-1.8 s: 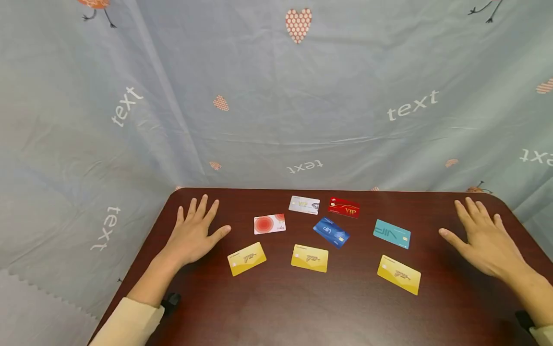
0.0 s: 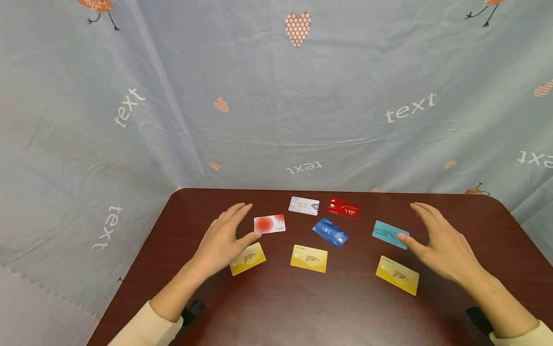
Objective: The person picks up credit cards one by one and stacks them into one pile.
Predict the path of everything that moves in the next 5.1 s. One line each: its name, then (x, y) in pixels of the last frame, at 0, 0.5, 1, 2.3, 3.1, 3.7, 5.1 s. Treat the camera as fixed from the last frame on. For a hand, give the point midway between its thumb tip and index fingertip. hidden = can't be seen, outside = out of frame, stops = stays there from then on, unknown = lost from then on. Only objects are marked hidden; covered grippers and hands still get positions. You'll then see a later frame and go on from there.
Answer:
left hand: (244, 220) (255, 227) (262, 233) (280, 250) (284, 254) stops
right hand: (391, 219) (373, 225) (358, 233) (319, 255) (313, 260) stops

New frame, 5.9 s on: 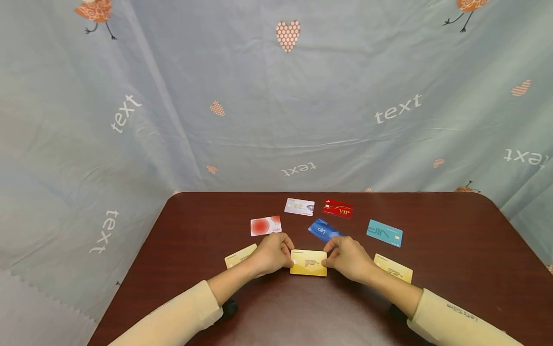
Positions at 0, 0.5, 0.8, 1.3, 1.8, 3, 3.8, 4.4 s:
yellow credit card: (308, 262) (315, 272) (318, 278) (322, 286) (323, 292) (325, 300) stops
left hand: (281, 258) (287, 267) (290, 275) (293, 282) (293, 287) (295, 294) (296, 293) (276, 274)
right hand: (312, 258) (318, 266) (320, 272) (324, 280) (325, 285) (327, 294) (327, 292) (318, 265)

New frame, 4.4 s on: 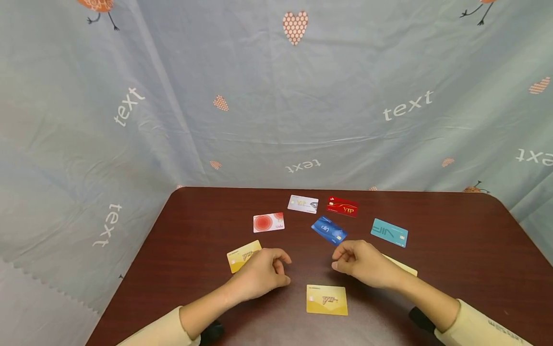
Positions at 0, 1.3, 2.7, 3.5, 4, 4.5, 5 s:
left hand: (278, 272) (237, 245) (225, 258) stops
right hand: (321, 264) (278, 247) (250, 243) (248, 250) stops

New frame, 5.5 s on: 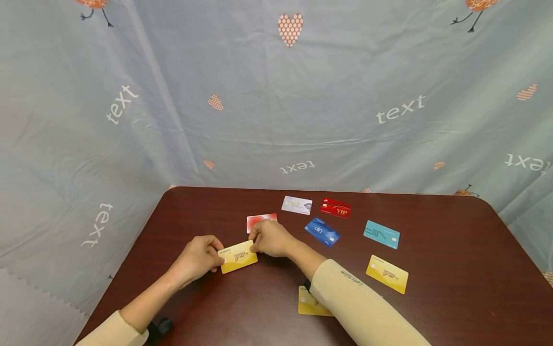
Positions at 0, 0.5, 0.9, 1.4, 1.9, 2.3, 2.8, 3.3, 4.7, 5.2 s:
yellow credit card: (238, 257) (244, 254) (254, 252) (267, 251) (283, 250) (292, 252) (303, 262) (312, 275) (319, 297) (319, 299)
left hand: (214, 256) (220, 253) (229, 249) (243, 246) (257, 246) (267, 246) (278, 253) (287, 267) (295, 288) (293, 291)
right hand: (240, 246) (246, 243) (256, 241) (269, 241) (285, 242) (295, 245) (307, 254) (316, 268) (320, 291) (321, 294)

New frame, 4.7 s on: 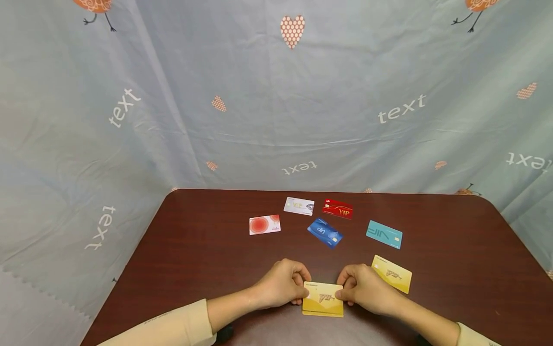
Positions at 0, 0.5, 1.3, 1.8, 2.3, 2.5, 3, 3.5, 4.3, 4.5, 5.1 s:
left hand: (298, 288) (296, 291) (295, 293) (296, 293) (296, 277) (299, 265) (321, 255) (343, 254) (359, 257) (362, 259) (367, 262)
right hand: (324, 291) (324, 294) (324, 295) (325, 295) (332, 285) (341, 279) (360, 275) (379, 274) (395, 275) stops

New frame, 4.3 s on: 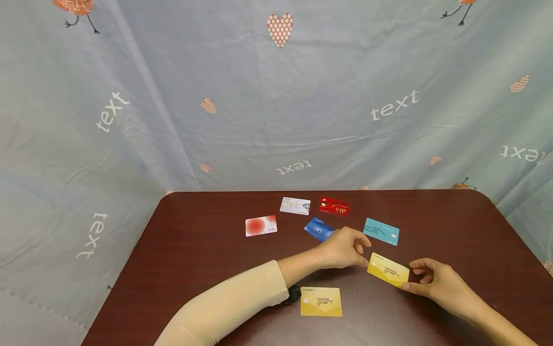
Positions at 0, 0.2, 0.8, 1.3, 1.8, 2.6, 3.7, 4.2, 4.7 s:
yellow credit card: (388, 271) (388, 271) (389, 270) (389, 270) (389, 270) (391, 271) (388, 268) (381, 270) (372, 275)
left hand: (356, 256) (359, 257) (364, 260) (362, 263) (362, 264) (360, 264) (360, 257) (355, 262) (345, 268)
right hand: (392, 273) (393, 273) (391, 275) (390, 276) (391, 277) (392, 271) (389, 265) (382, 265) (372, 269)

